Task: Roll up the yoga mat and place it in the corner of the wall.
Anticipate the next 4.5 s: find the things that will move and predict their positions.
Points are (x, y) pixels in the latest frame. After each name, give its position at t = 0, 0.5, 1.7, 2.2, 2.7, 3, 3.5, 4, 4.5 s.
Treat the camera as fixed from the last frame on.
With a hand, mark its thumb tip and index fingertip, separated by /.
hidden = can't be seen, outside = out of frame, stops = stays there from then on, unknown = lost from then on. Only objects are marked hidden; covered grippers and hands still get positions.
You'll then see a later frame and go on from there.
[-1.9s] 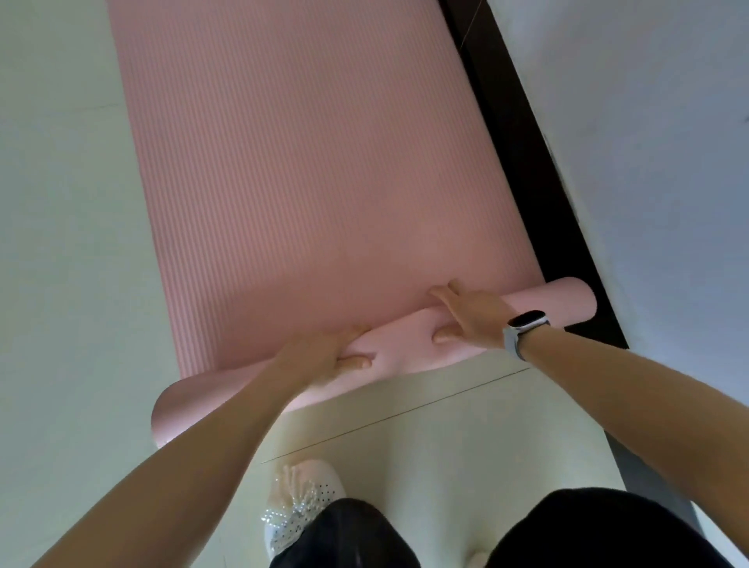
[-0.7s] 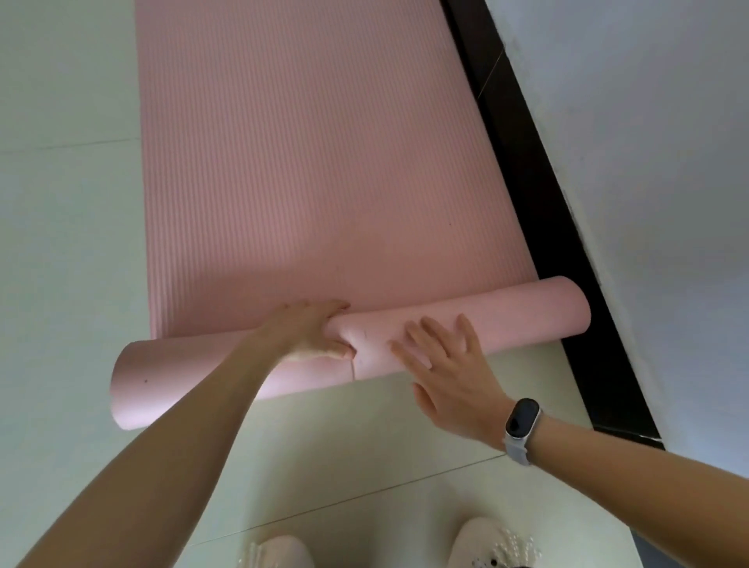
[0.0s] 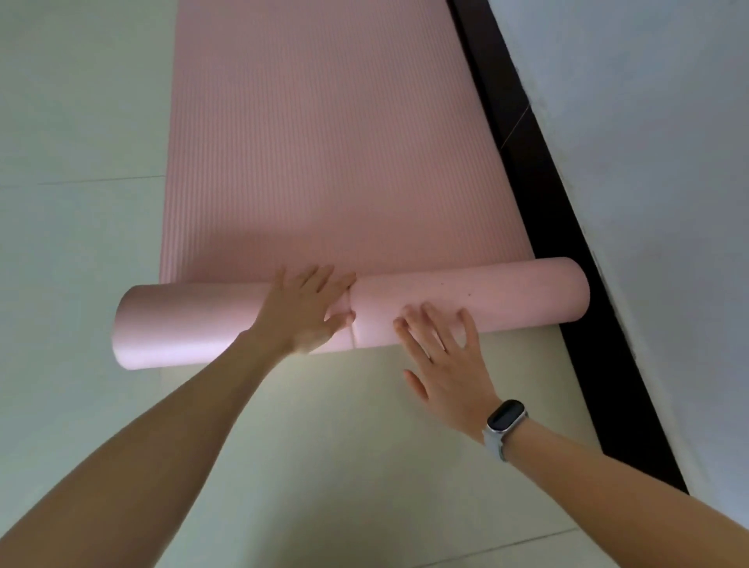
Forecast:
pink yoga mat: (357, 307) (343, 252) (360, 154) (345, 114) (315, 70) (315, 59) (327, 72) (325, 36) outside
left hand: (353, 308)/(349, 269) (310, 303)/(330, 238) (341, 157)/(340, 125) (354, 152)/(345, 118) (334, 64)/(332, 47) (329, 63)/(345, 51) (334, 62)/(341, 34) (311, 68)/(318, 13) (289, 28)/outside
right hand: (411, 371)/(403, 323) (401, 290)/(378, 239) (415, 198)/(387, 162) (373, 103)/(370, 101) (394, 91)/(397, 61) (387, 55)/(400, 44) (378, 59)/(383, 53) (355, 63)/(354, 44) (350, 8)/outside

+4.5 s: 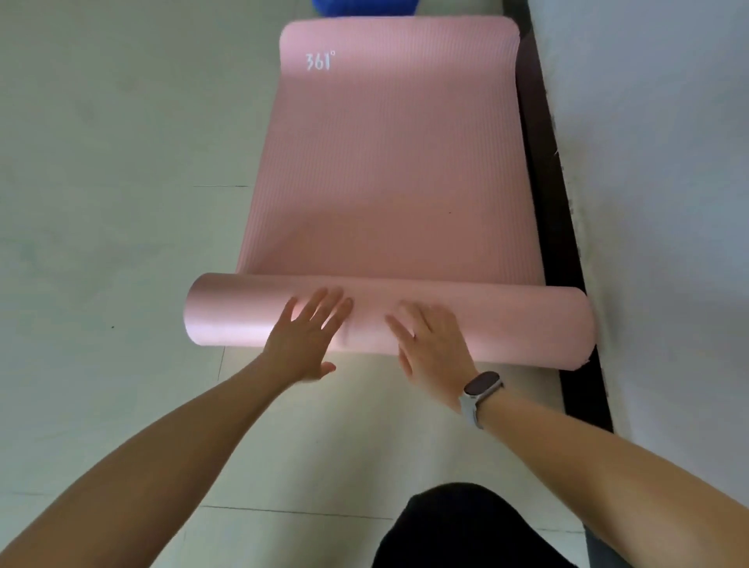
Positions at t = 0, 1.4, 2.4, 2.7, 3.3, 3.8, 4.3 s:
pink yoga mat: (386, 310) (362, 177) (393, 76) (389, 64) (382, 21) (376, 12) (378, 18)
left hand: (337, 369)/(347, 293) (331, 220)/(343, 162) (361, 47)/(357, 46) (366, 60)/(353, 59) (376, 35)/(368, 11) (410, 50)/outside (395, 58)/(417, 6)
right hand: (412, 357)/(400, 325) (388, 171)/(388, 155) (392, 90)/(394, 87) (395, 34)/(398, 36) outside (457, 8)/outside (479, 17)/(524, 6)

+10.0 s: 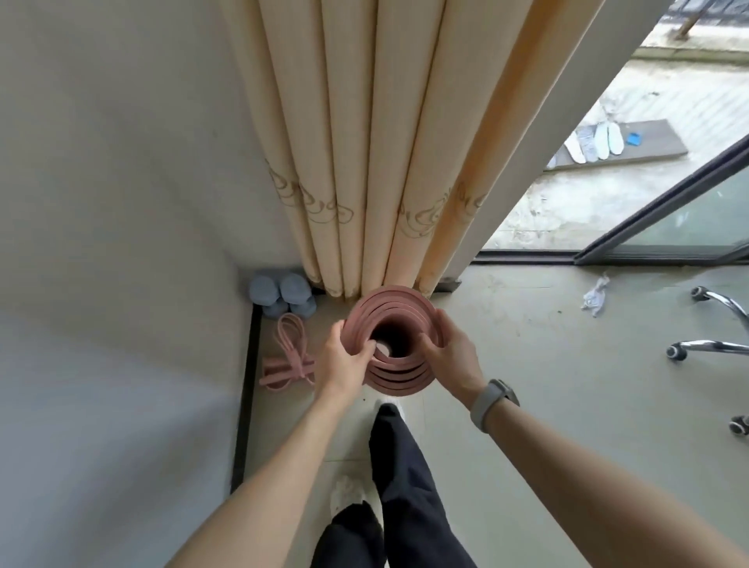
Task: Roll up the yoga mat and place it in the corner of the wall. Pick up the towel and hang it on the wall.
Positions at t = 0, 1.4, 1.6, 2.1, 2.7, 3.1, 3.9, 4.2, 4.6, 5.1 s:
pink yoga mat: (392, 341) (360, 274) stops
left hand: (374, 337)/(347, 317) (367, 278)/(366, 253) (428, 301)/(432, 275) outside unknown
right hand: (418, 330)/(417, 312) (415, 282)/(423, 272) (484, 339)/(491, 330) outside unknown

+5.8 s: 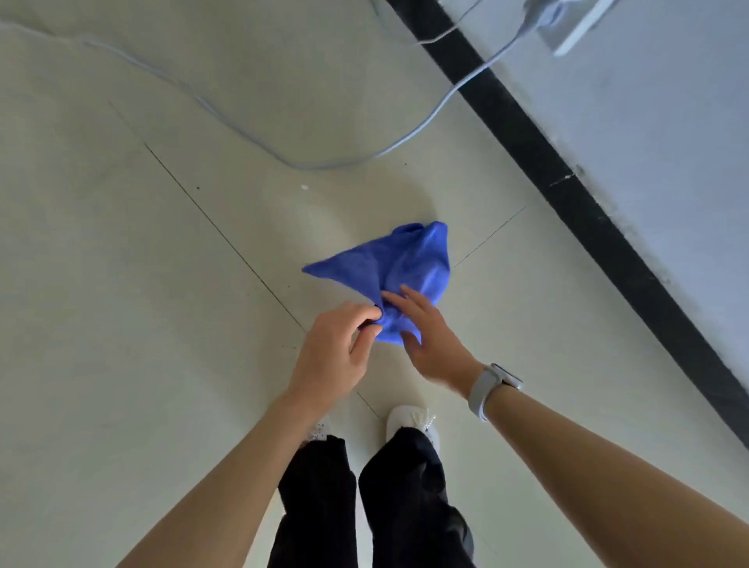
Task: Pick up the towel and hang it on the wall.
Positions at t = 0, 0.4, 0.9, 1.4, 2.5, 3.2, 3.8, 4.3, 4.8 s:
blue towel: (392, 275) outside hidden hidden hidden hidden hidden hidden hidden

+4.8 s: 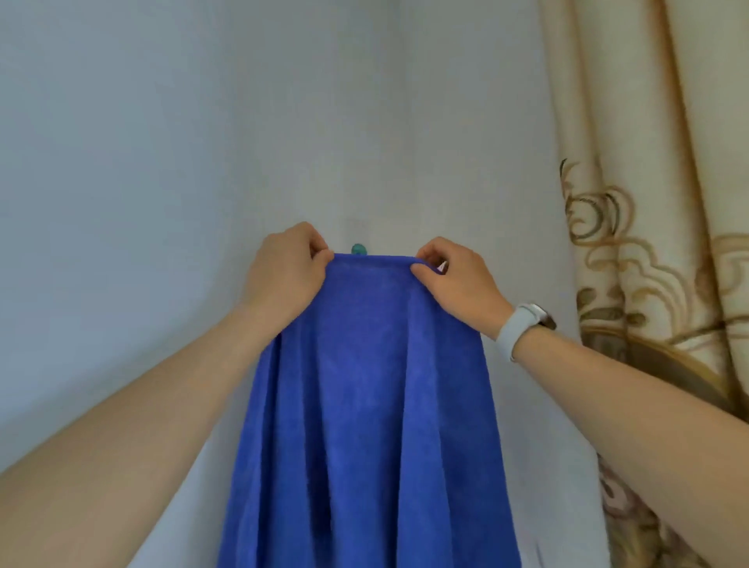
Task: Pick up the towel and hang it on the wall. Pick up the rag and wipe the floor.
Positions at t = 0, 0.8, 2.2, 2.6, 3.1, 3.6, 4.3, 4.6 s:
blue towel: (372, 410) (386, 433) hidden hidden hidden hidden hidden hidden
left hand: (323, 245)/(325, 251) (342, 312)/(341, 310) unknown
right hand: (415, 262)/(413, 263) (403, 331)/(389, 325) unknown

